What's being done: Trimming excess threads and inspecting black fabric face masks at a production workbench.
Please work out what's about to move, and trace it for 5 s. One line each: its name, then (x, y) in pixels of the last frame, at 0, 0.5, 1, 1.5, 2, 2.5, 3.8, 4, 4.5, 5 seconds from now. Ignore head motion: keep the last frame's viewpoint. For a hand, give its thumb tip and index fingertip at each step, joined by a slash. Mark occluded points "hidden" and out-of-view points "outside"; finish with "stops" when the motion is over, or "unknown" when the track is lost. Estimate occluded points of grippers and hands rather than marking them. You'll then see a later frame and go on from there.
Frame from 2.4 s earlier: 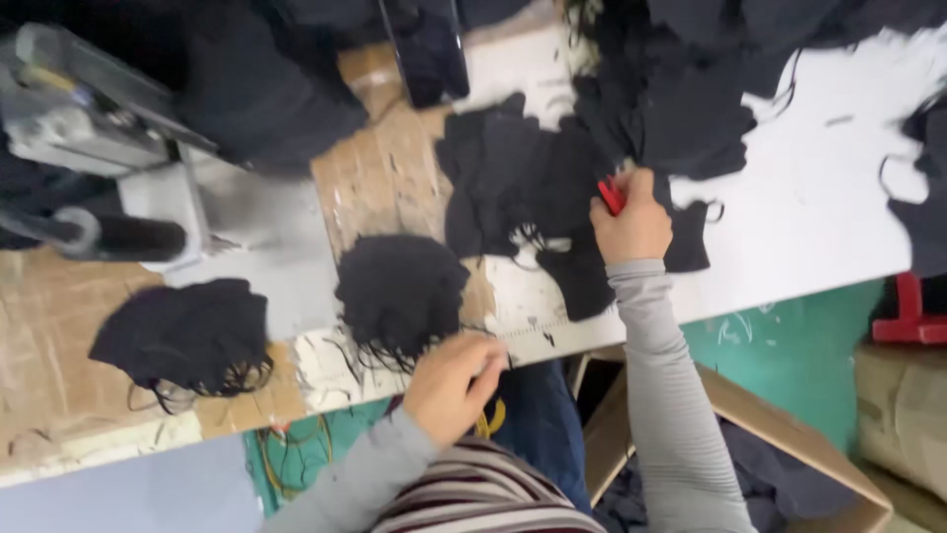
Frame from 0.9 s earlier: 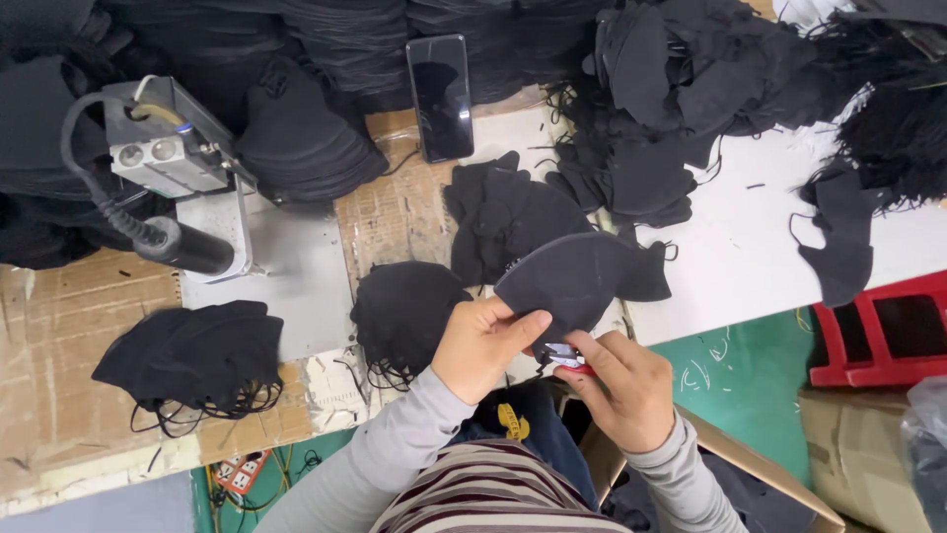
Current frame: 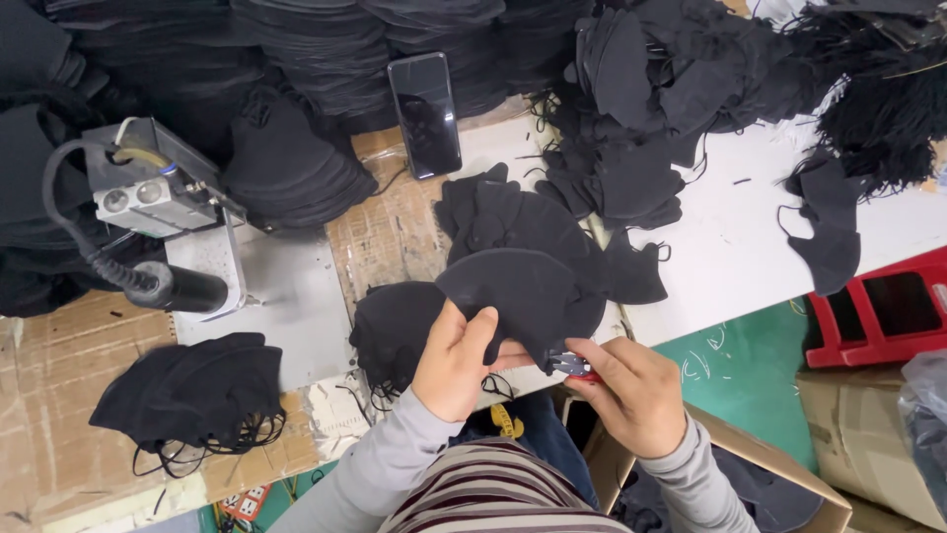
red thread snips: (577, 369) (616, 293) (582, 241) (561, 227) (558, 217) (643, 253) (641, 334) (593, 326) (609, 307) (579, 355)
black fabric face mask: (511, 295) (432, 332) (397, 322) stops
black fabric face mask: hidden hidden (545, 249) (531, 246) (531, 236) (542, 262) (508, 253) (549, 266) (541, 300) (536, 279)
left hand: (489, 310)/(502, 280) (417, 351)/(404, 353) (392, 332)/(377, 313) (436, 331)/(432, 318) (469, 324)/(467, 312) (499, 269)/(504, 260) (498, 279)/(502, 264) (556, 356)/(552, 292) (516, 338)/(522, 318) (522, 315)/(517, 329)
right hand: (571, 382)/(573, 339) (593, 298)/(609, 280) (569, 246)/(585, 232) (549, 240)/(566, 228) (546, 231)/(564, 214) (609, 255)/(602, 251) (605, 332)/(603, 302) (553, 319)/(565, 301) (575, 308)/(578, 298) (569, 367)/(571, 332)

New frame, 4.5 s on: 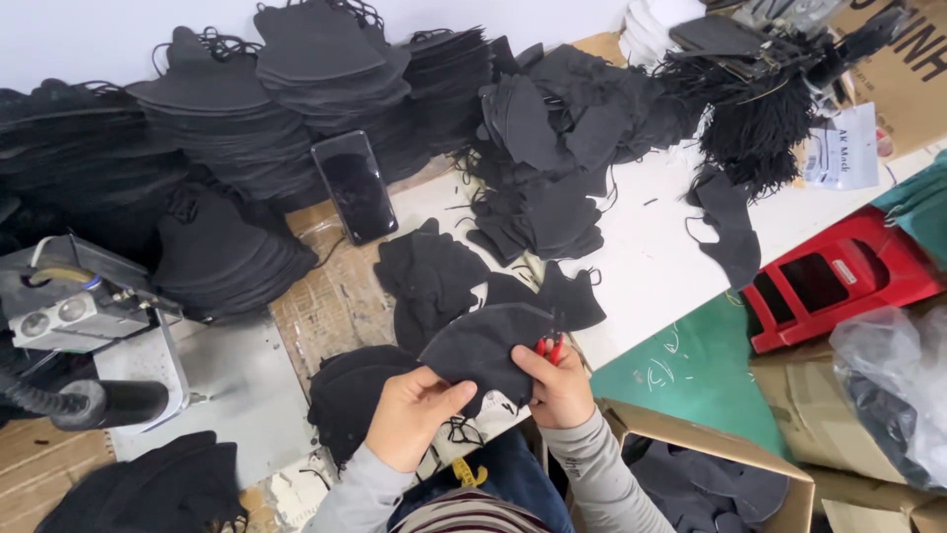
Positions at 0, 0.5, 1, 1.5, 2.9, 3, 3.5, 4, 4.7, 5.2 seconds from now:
red thread snips: (550, 343) (528, 396) (505, 402) (533, 397) (446, 280) (466, 271) (531, 385) (510, 384) (554, 394) (528, 401)
black fabric face mask: (485, 349) (472, 334) (476, 345) (462, 355) (335, 406) stops
black fabric face mask: hidden hidden hidden hidden (413, 309) (409, 316) (485, 322) (438, 333) (429, 347) (429, 354)
left hand: (469, 390)/(473, 369) (468, 368)/(467, 382) (479, 380)/(480, 389) (442, 369)/(447, 341) (359, 426)/(352, 414) (411, 412)/(418, 405) (466, 333)/(464, 340) (464, 344)/(458, 354) (460, 359)/(461, 327) (447, 358)/(453, 328)
right hand: (521, 350)/(521, 339) (522, 409)/(517, 375) (505, 412)/(506, 381) (532, 411)/(525, 375) (429, 287)/(442, 275) (440, 284)/(447, 289) (535, 360)/(533, 369) (513, 396)/(507, 364) (552, 414)/(540, 386) (529, 416)/(524, 377)

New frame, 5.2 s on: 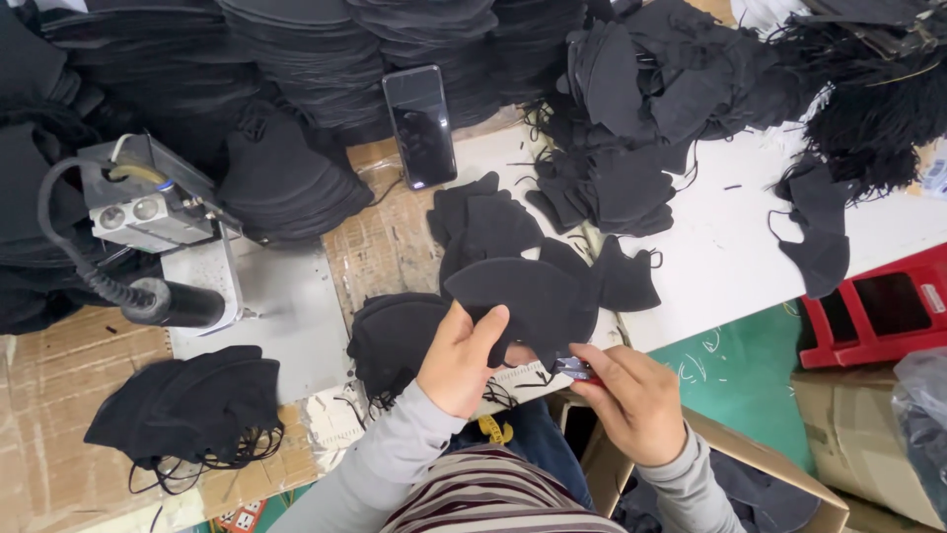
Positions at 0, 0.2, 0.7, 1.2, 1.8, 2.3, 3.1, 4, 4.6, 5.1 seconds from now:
red thread snips: (579, 370) (573, 375) (556, 246) (557, 217) (630, 284) (537, 341) (593, 357) (586, 362) (569, 217) (653, 217)
black fabric face mask: (521, 302) (517, 305) (401, 351) (348, 353) (348, 353) (348, 353) (348, 353) (348, 353) hidden hidden
black fabric face mask: hidden hidden (492, 241) (503, 227) (522, 255) (513, 272) (494, 304) (440, 352) (350, 365) (350, 365)
black fabric face mask: hidden hidden hidden hidden hidden hidden hidden (493, 240) (510, 215) (519, 255)
left hand: (502, 312)/(511, 284) (501, 317)/(511, 289) (391, 359)/(362, 341) (385, 340)/(368, 319) (495, 279)/(482, 293) (511, 297)/(500, 311) (485, 303)/(493, 260) (433, 359)/(431, 356) (362, 330)/(344, 313) (492, 266)/(478, 284)
right hand: (577, 385)/(578, 345) (572, 387)/(577, 349) (539, 248)/(554, 234) (542, 221)/(558, 211) (627, 293)/(612, 268) (532, 353)/(539, 318) (586, 370)/(588, 330) (566, 376)/(564, 352) (546, 228)/(563, 222) (624, 226)/(614, 222)

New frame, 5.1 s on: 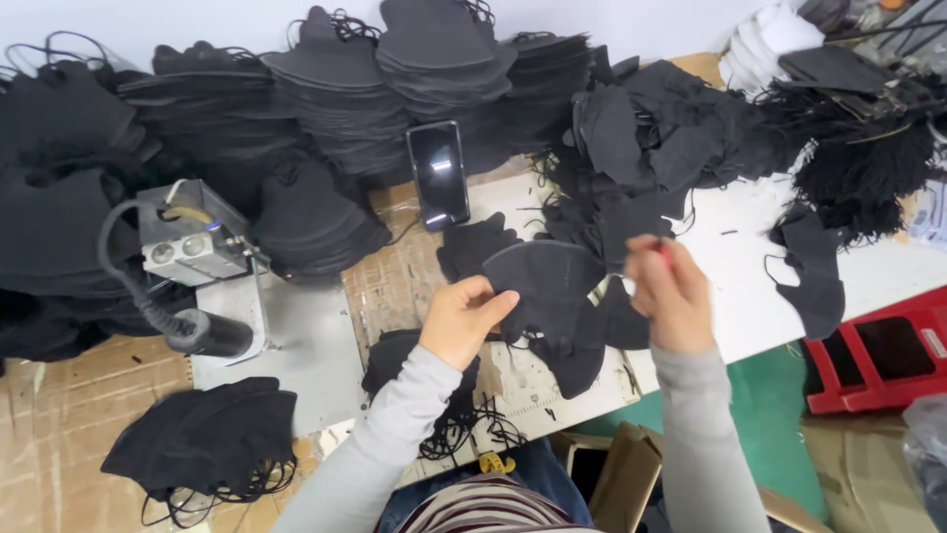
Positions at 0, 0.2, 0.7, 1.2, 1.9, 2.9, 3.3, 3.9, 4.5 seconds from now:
red thread snips: (661, 255) (598, 354) (552, 365) (552, 397) (581, 385) (605, 318) (493, 277) (571, 270) (615, 334)
black fabric face mask: (545, 284) (552, 280) (555, 300) (559, 309) (530, 308) (431, 366) (415, 363) stops
black fabric face mask: hidden hidden hidden hidden hidden (484, 283) (485, 295) (521, 268) (536, 277)
left hand: (513, 298)/(500, 315) (526, 303)/(508, 320) (528, 319)/(517, 335) (528, 329)/(519, 340) (493, 323)/(501, 290) (420, 371)/(407, 368) (386, 376)/(351, 353) (494, 284)/(498, 282) (499, 286)/(507, 280)
right hand: (635, 262)/(626, 259) (599, 355)/(590, 325) (546, 378)/(549, 340) (558, 399)/(559, 370) (574, 398)/(579, 358) (589, 326)/(595, 309) (486, 292)/(497, 264) (551, 276)/(552, 258) (593, 342)/(583, 342)

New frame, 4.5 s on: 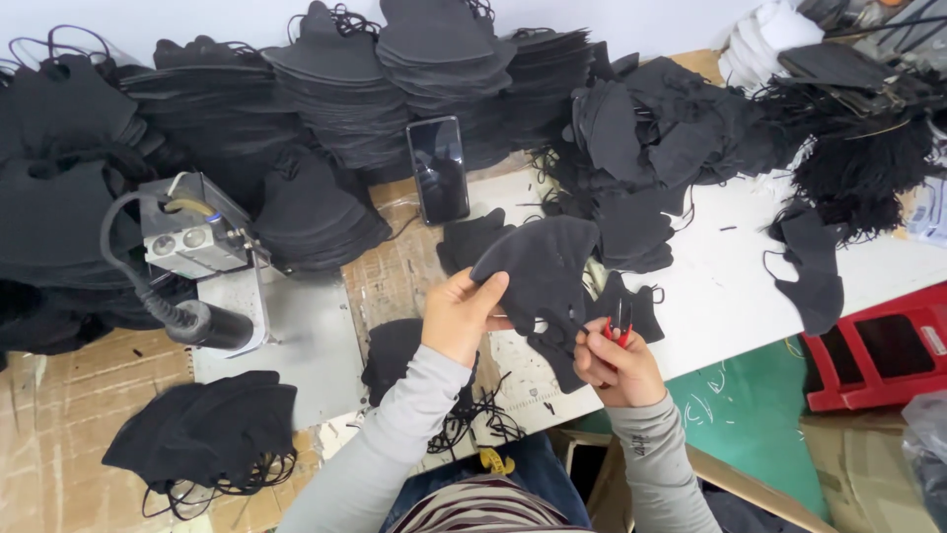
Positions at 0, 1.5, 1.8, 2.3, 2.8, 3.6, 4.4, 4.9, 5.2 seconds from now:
red thread snips: (618, 327) (712, 507) (708, 499) (665, 343) (598, 379) (688, 378) (622, 345) (655, 340) (692, 333)
black fabric face mask: (539, 269) (686, 514) (685, 510) hidden hidden hidden hidden hidden hidden
black fabric face mask: (564, 358) (589, 332) (578, 337) (601, 295) (585, 300) (513, 320) (423, 347) stops
black fabric face mask: hidden hidden hidden (574, 346) (574, 346) (574, 346) (572, 351) (595, 347) (570, 335)
left hand: (501, 278)/(509, 271) (583, 301)/(583, 292) (564, 309)/(551, 287) (571, 293)/(553, 265) (554, 315)/(539, 329) (505, 346)/(500, 343) (503, 323)/(486, 286) (554, 337)/(554, 303) (559, 347)/(552, 337)
right hand: (596, 335)/(586, 335) (695, 496)/(703, 492) (688, 489)/(695, 480) (640, 340)/(641, 321) (599, 383)/(596, 353) (656, 374)/(657, 367) (600, 363)/(602, 346) (622, 350)/(632, 319) (659, 319)/(652, 301)

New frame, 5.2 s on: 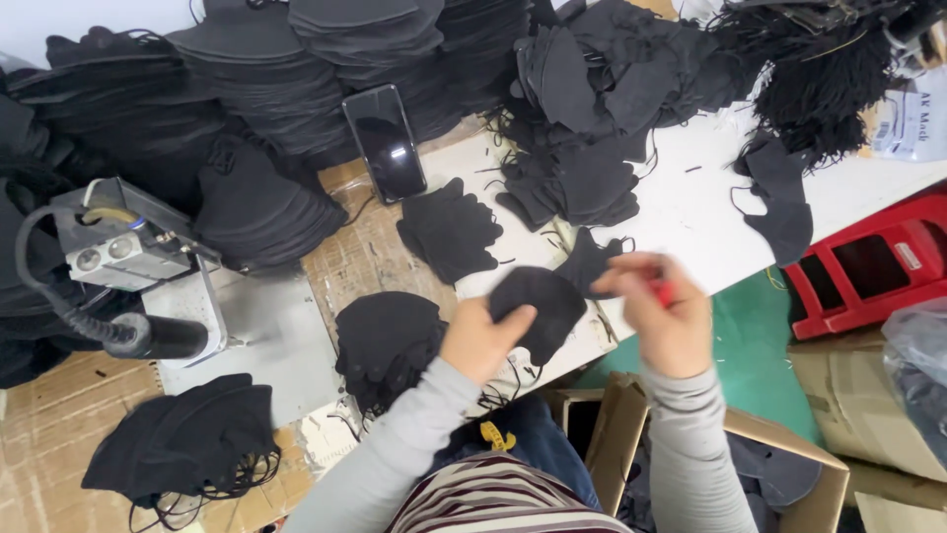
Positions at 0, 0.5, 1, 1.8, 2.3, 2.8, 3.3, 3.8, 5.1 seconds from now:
red thread snips: (660, 290) (586, 341) (595, 295) (569, 325) (541, 357) (541, 354) (545, 355) (538, 358) (619, 309)
black fabric face mask: (536, 308) (494, 267) (396, 343) (376, 353) (376, 353) (376, 353) (376, 353) (376, 353) hidden
black fabric face mask: (593, 261) (593, 261) (587, 264) (531, 275) (552, 286) (554, 291) (558, 288) (559, 298) (403, 338)
left hand: (532, 321)/(525, 312) (496, 276)/(492, 252) (373, 331)/(320, 299) (518, 299)/(521, 289) (536, 312)/(538, 305) (533, 309)/(516, 321) (536, 310)/(521, 314) (536, 315)/(523, 317) (397, 344)/(370, 352)
right hand: (626, 280)/(617, 263) (563, 358)/(560, 363) (595, 302)/(598, 284) (638, 343)/(613, 320) (542, 369)/(542, 337) (538, 371)/(540, 336) (540, 368)/(545, 334) (535, 370)/(539, 335) (601, 309)/(611, 301)

